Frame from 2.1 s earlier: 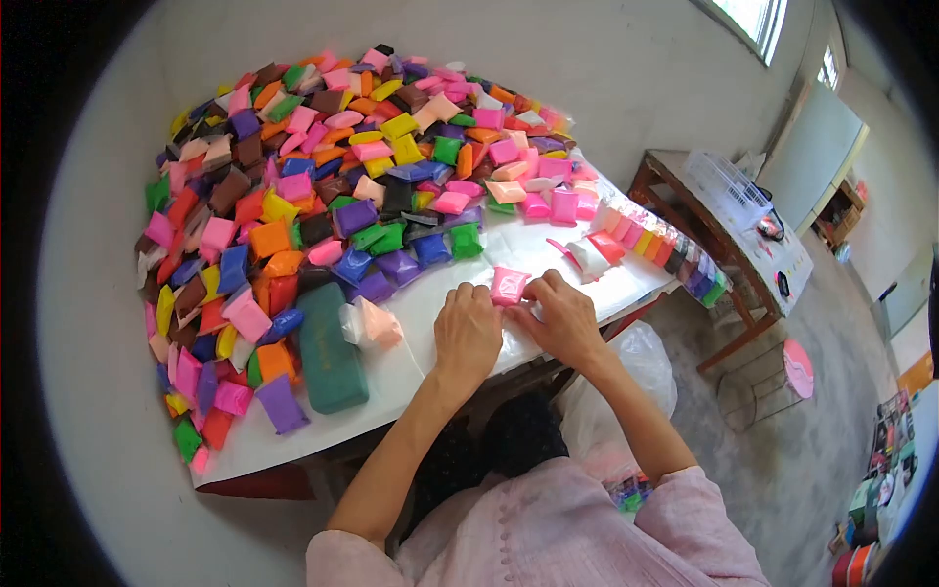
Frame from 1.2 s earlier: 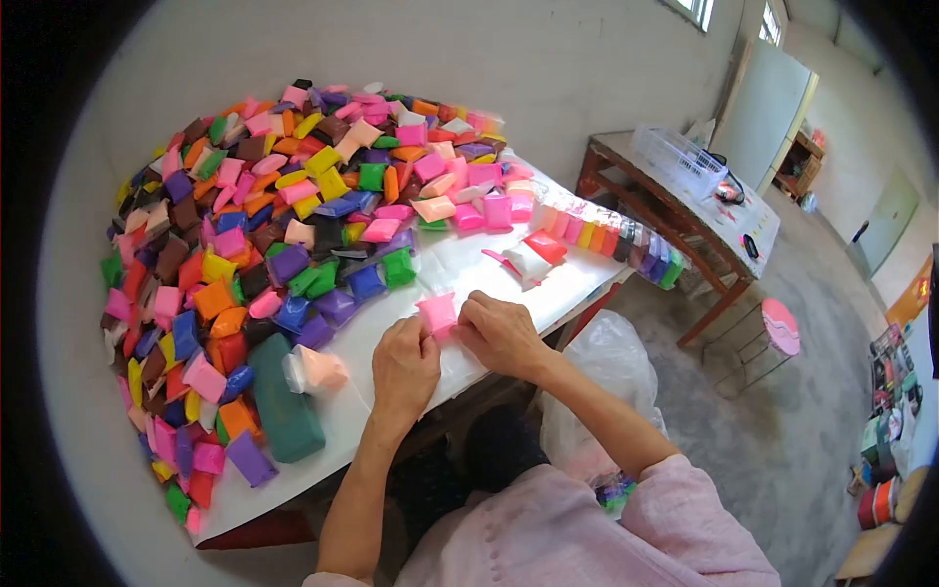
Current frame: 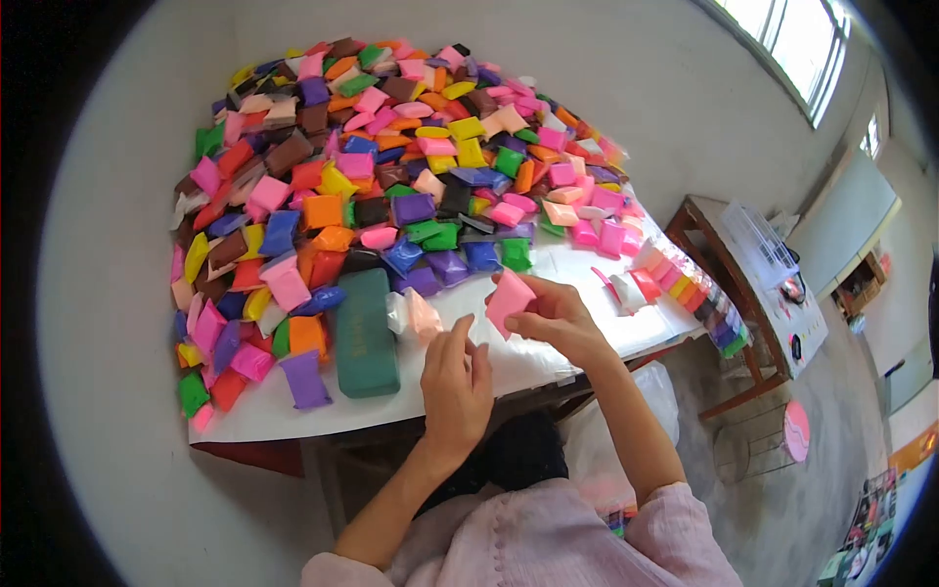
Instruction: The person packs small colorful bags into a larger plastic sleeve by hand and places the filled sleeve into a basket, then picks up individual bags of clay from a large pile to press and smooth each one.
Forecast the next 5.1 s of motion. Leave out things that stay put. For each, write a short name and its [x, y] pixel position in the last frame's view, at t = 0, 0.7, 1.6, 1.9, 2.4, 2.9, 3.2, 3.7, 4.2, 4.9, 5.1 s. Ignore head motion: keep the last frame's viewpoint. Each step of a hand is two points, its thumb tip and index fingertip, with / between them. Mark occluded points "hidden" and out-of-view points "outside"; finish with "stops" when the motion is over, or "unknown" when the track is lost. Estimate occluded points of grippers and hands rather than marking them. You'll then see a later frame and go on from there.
light pink clay bag: [508, 301] [440, 304] stops
hot pink clay bag: [518, 203] [518, 203] [530, 220] [537, 232] [532, 311] [527, 323] [526, 322] [528, 327] [527, 322] [460, 296] [460, 297]
left hand: [482, 347]/[478, 327] [475, 380]/[486, 360] [511, 347]/[515, 340] [514, 347]/[515, 342] [525, 351]/[510, 335] [523, 350]/[513, 342] [522, 348]/[513, 345] [516, 349]/[513, 348] [517, 363]/[513, 362] [451, 326]/[437, 274] [451, 325]/[437, 275]
right hand: [505, 325]/[493, 283] [458, 324]/[455, 281] [552, 221]/[552, 221] [549, 251]/[549, 232] [547, 311]/[550, 309] [544, 350]/[551, 339] [549, 346]/[558, 348] [545, 352]/[556, 350] [516, 335]/[550, 330] [476, 310]/[465, 279] [476, 318]/[466, 281]

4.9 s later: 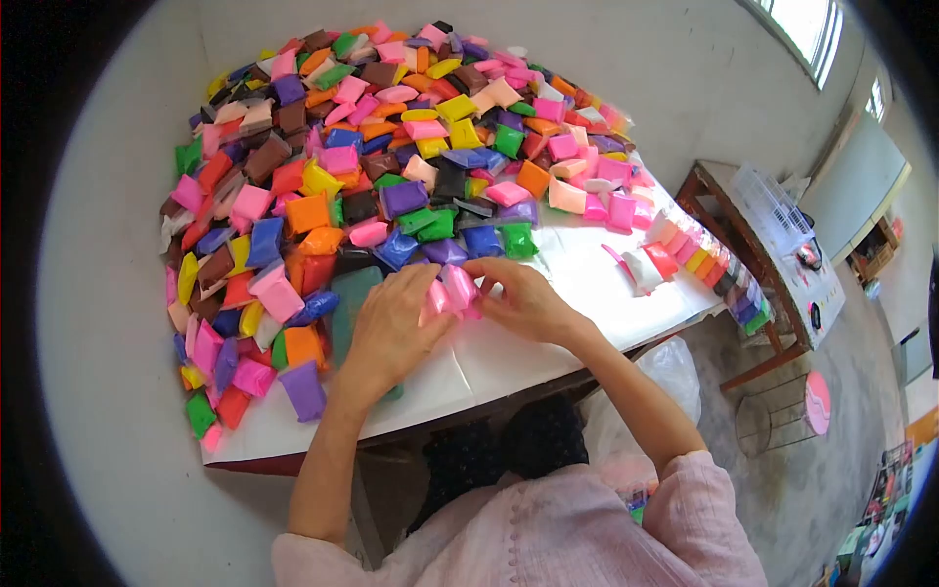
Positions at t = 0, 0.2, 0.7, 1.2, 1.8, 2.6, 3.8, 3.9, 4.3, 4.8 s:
yellow clay bag: [320, 181] [320, 181] [320, 181] [320, 181] [320, 181] [320, 181] [500, 222] [546, 281] [548, 315] [551, 309]
orange clay bag: [533, 178] [533, 178] [533, 178] [533, 178] [529, 166] [545, 224] stops
left hand: [451, 323]/[432, 269] [451, 323]/[432, 269] [483, 349]/[476, 304] [531, 362]/[526, 352] [529, 356]/[525, 349] [529, 357]/[522, 352] [523, 355]/[519, 343] [519, 350]/[512, 339] [537, 351]/[522, 334] [544, 342]/[535, 337]
right hand: [478, 303]/[463, 270] [479, 311]/[465, 272] [518, 301]/[508, 260] [591, 169]/[590, 166] [536, 172]/[539, 155] [375, 239]/[371, 225] [507, 188]/[507, 196] [556, 249]/[553, 256] [568, 295]/[573, 293] [568, 340]/[576, 331]

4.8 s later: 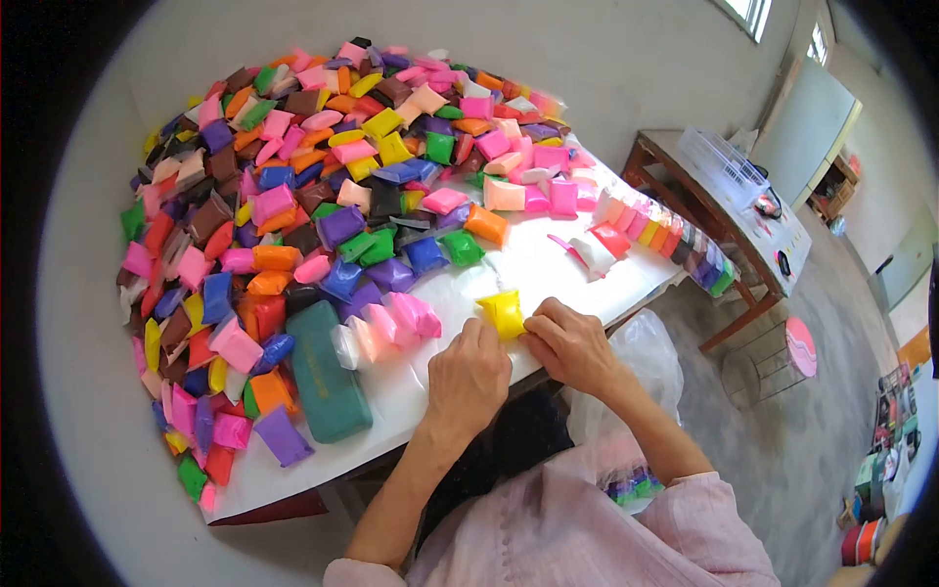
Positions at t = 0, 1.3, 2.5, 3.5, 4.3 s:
yellow clay bag: [502, 313] [505, 312] [430, 295] [438, 306] [438, 306]
orange clay bag: [487, 226] [487, 226] [487, 226] [478, 219] [532, 303]
left hand: [501, 346]/[491, 343] [494, 356]/[491, 352] [428, 331]/[402, 274] [513, 383]/[516, 358] [526, 328]/[514, 321]
right hand: [525, 339]/[532, 329] [521, 320]/[540, 313] [449, 312]/[433, 278] [482, 230]/[484, 213] [543, 329]/[561, 315]

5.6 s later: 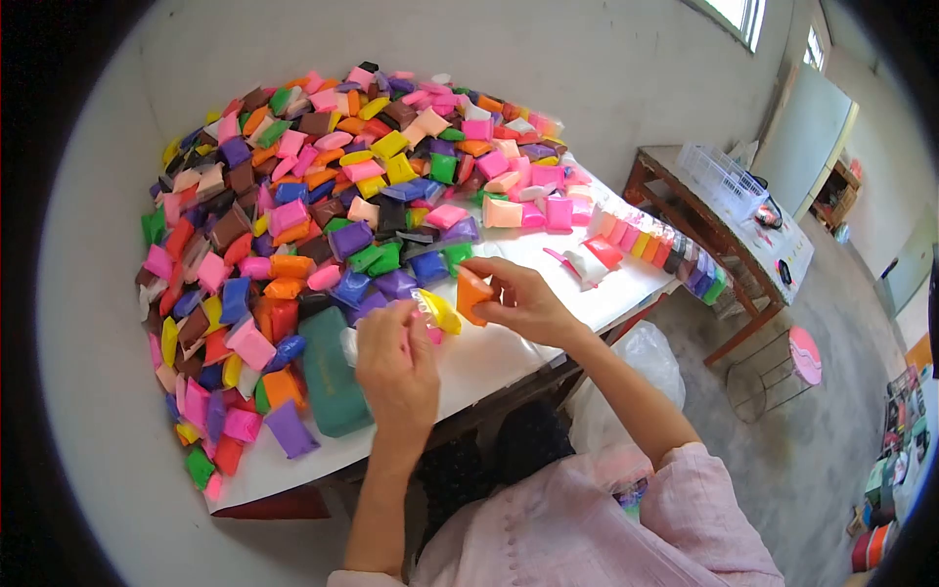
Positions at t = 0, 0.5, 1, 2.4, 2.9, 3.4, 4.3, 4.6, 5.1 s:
orange clay bag: [472, 295] [450, 293] [457, 292] stops
red clay bag: [465, 170] [465, 170] [465, 170] hidden [526, 293] [532, 320] [530, 318] [535, 304] [488, 272]
left hand: [427, 325]/[417, 304] [441, 328]/[426, 279] [461, 340]/[461, 289] [504, 353]/[499, 352] [508, 354]/[505, 348] [522, 343]/[508, 334] [515, 340]/[512, 338] [528, 357]/[528, 353] [463, 323]/[464, 293]
right hand: [476, 311]/[462, 268] [459, 315]/[447, 275] [461, 319]/[453, 271] [471, 170]/[465, 158] [535, 268]/[539, 277] [552, 315]/[564, 299] [550, 335]/[555, 327] [520, 323]/[543, 316] [493, 296]/[480, 260]

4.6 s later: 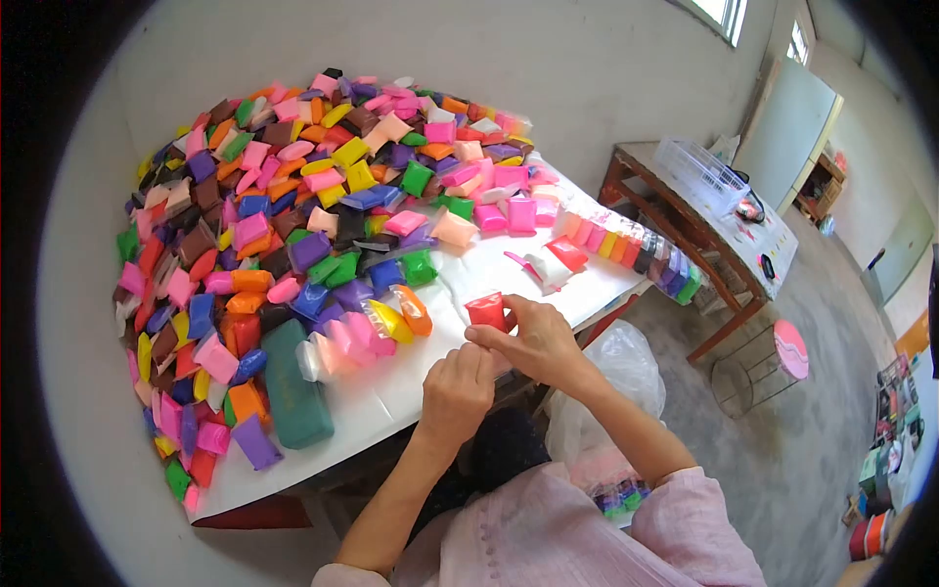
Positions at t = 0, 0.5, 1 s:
red clay bag: [487, 313] [431, 278] [417, 297]
left hand: [482, 367]/[482, 363] [409, 336]/[408, 305] [427, 323]/[423, 280]
right hand: [473, 333]/[500, 323] [447, 304]/[434, 267] [441, 322]/[423, 281]

